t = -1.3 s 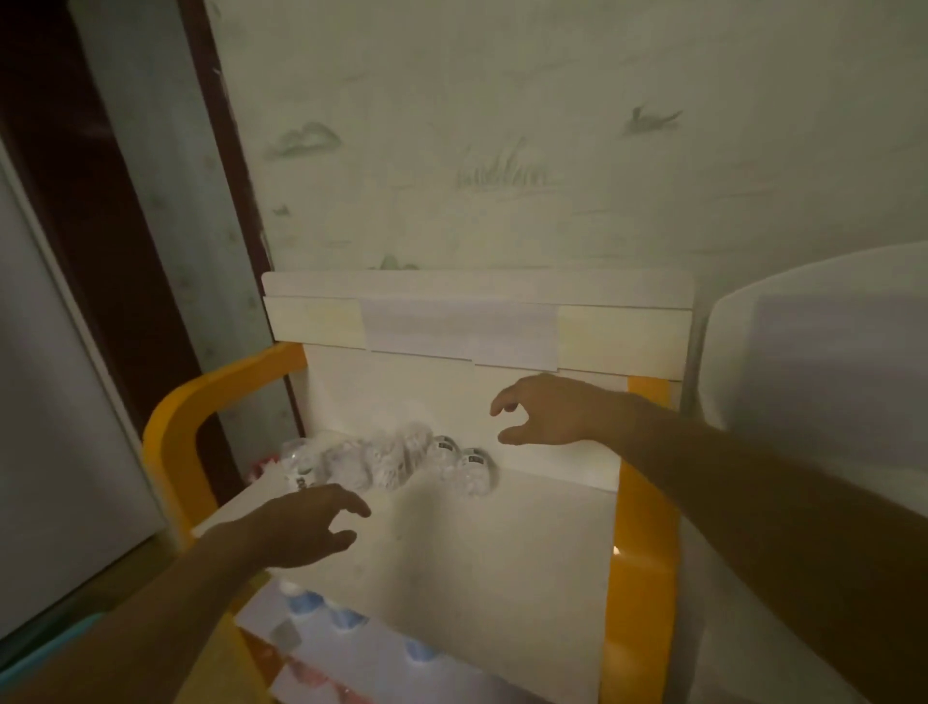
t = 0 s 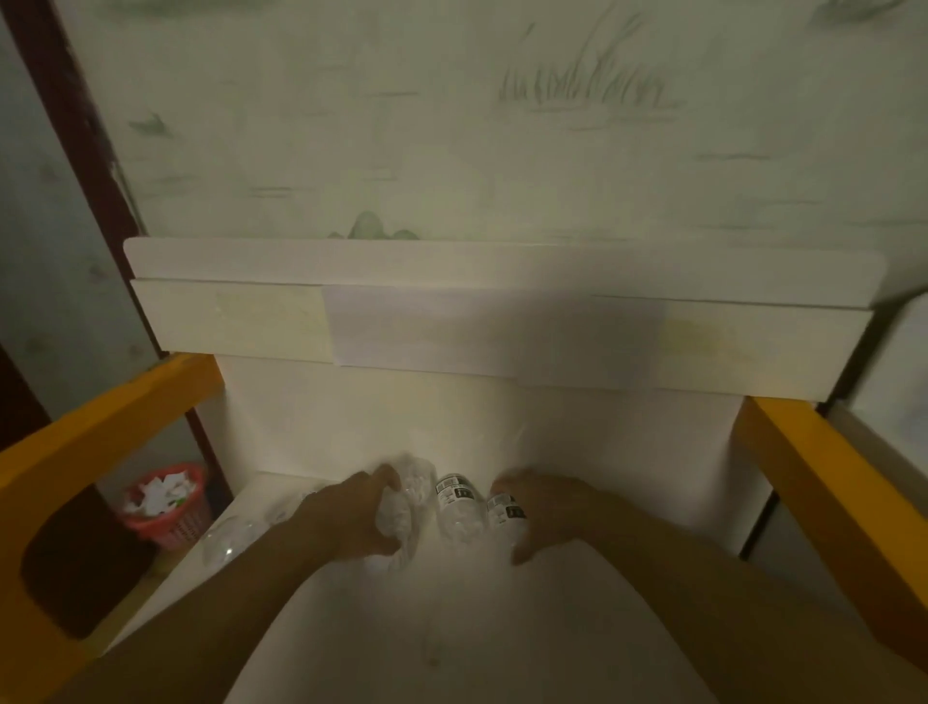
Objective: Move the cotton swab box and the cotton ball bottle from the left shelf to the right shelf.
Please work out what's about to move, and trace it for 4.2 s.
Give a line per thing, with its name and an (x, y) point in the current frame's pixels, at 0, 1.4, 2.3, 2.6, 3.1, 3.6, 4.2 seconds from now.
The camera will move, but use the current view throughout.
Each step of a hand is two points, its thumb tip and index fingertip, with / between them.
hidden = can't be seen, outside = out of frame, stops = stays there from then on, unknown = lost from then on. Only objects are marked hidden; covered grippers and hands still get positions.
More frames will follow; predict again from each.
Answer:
clear cotton swab tub with black label: (506, 520) outside outside outside outside stops
clear cotton ball bottle: (392, 523) outside outside outside outside outside outside
left hand: (404, 548)/(399, 488) outside outside outside outside outside outside
right hand: (510, 563)/(492, 488) outside outside outside outside outside outside

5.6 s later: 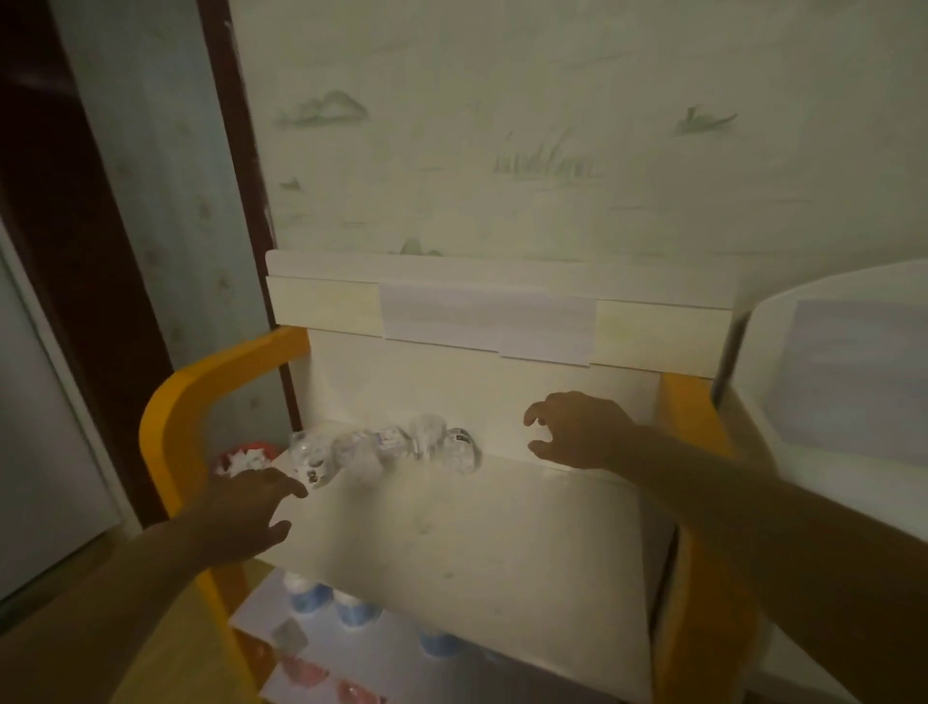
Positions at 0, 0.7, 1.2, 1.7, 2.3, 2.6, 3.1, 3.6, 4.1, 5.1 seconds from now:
clear cotton swab tub with black label: (461, 449) (450, 436) (448, 438) (447, 427) (631, 399) (874, 465) outside outside outside outside
clear cotton swab tub: (362, 463) (362, 463) (373, 461) (378, 430) (536, 394) (681, 408) (901, 504) (865, 526) (815, 540) (806, 550)
left hand: (303, 522)/(315, 488) (360, 461)/(377, 438) (356, 473)/(394, 453) (372, 448)/(408, 420) (532, 422)/(570, 380) (678, 434)/(716, 390) (896, 536)/outside (827, 541)/(867, 506) (772, 536)/(811, 519) (844, 503)/(847, 479)
right hand: (527, 441)/(524, 417) (453, 459)/(459, 435) (445, 472)/(458, 431) (444, 461)/(462, 414) (625, 434)/(656, 375) (828, 497)/(864, 414) outside outside outside outside

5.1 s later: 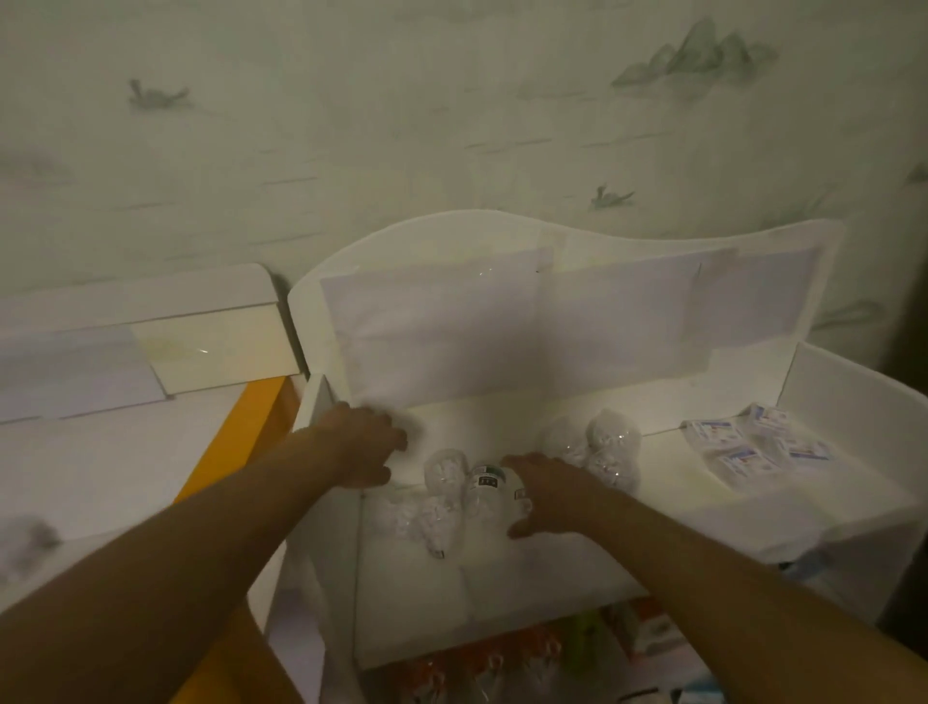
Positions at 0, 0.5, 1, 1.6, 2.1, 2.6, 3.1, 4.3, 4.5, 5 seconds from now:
clear cotton swab tub with black label: (518, 501) (529, 519) stops
clear cotton ball bottle: outside outside outside outside outside outside outside (261, 503) (367, 503) (538, 462)
clear cotton ball bottle: (28, 547) (28, 547) (28, 547) (28, 547) (12, 552) (18, 572) (15, 578) (490, 561) (558, 554) (647, 498)
left hand: (395, 465)/(409, 436) (227, 442)/(248, 405) outside outside outside outside outside (255, 542)/(307, 452) (371, 533)/(409, 460) (542, 483)/(565, 434)
right hand: (506, 535)/(500, 458) (401, 430)/(400, 387) (147, 451)/(168, 412) outside outside outside outside (424, 636)/(463, 502) (510, 601)/(531, 495) (620, 509)/(626, 448)

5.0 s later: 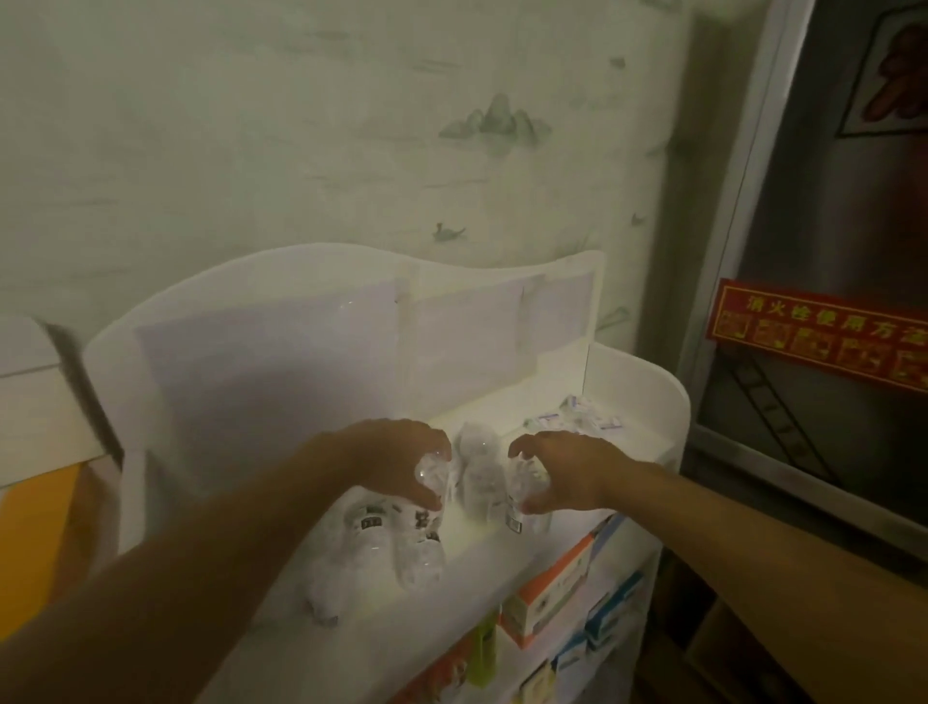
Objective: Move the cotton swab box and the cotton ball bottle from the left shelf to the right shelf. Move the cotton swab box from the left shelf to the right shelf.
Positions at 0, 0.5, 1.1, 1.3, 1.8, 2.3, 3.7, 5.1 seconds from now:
clear cotton ball bottle: (434, 483) (463, 508) (448, 513) stops
clear cotton ball bottle: (526, 491) (575, 472) (582, 441) (578, 443) (494, 404) (339, 541) (285, 649) hidden
left hand: (445, 502)/(454, 451) (488, 515)/(496, 468) (502, 492)/(501, 459) (496, 486)/(497, 455) (381, 519)/(382, 490) (213, 524)/(232, 499) outside unknown
right hand: (514, 505)/(506, 450) (572, 474)/(559, 433) (593, 445)/(575, 412) (591, 446)/(571, 411) (503, 414)/(477, 373) (343, 550)/(309, 498) (265, 648)/(223, 586) outside

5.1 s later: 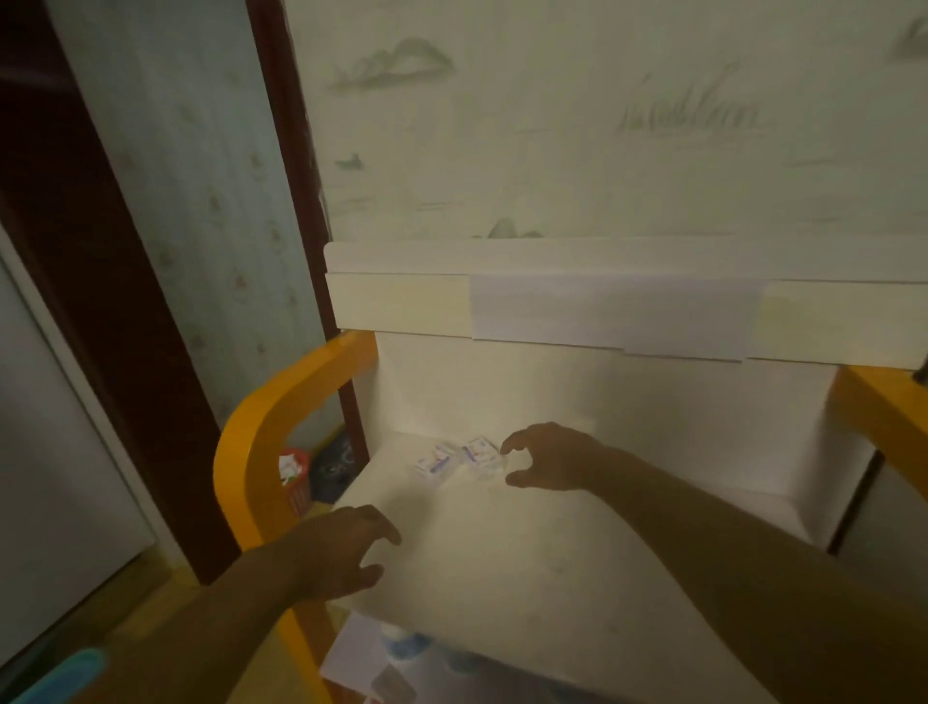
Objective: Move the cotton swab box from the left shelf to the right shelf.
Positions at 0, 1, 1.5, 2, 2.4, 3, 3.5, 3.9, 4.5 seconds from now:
flat cotton swab box with blue stripe: (436, 463) (435, 465) (455, 454) (655, 403) outside outside outside outside outside
flat cotton swab box with blue stripe: (483, 454) (475, 463) (522, 462) (807, 432) outside outside outside outside outside
left hand: (388, 564)/(406, 531) (442, 491)/(442, 456) (453, 481)/(480, 435) (644, 445)/(666, 393) outside outside outside outside outside
right hand: (505, 477)/(502, 446) (468, 487)/(481, 447) (519, 489)/(528, 440) (798, 471)/(791, 395) outside outside outside outside outside

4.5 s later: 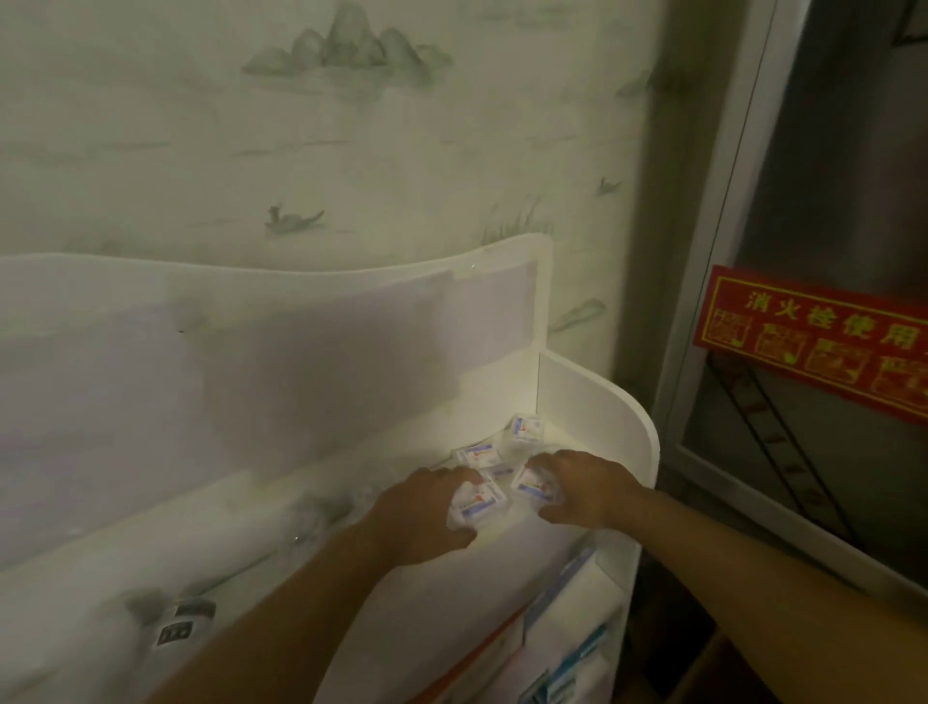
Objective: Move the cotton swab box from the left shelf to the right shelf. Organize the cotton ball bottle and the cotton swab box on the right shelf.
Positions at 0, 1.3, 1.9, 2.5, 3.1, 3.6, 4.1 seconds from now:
clear cotton swab tub with black label: (180, 631) (180, 631) (180, 631) (180, 631) (180, 631) (187, 651) (185, 641)
flat cotton swab box with blue stripe: (476, 501) (506, 457) (501, 460) stops
flat cotton swab box with blue stripe: (535, 485) (550, 426) (541, 434) (532, 442) stops
left hand: (477, 528)/(481, 471) (495, 462)/(486, 425) (232, 585)/(222, 537) outside/(55, 688) outside/(69, 692) (98, 675)/(68, 617) (124, 633)/(111, 588)
right hand: (535, 508)/(527, 458) (538, 438)/(528, 405) (360, 480)/(339, 456) (182, 691)/(169, 625) outside/(189, 666) outside/(160, 614) (175, 703)/(163, 609)

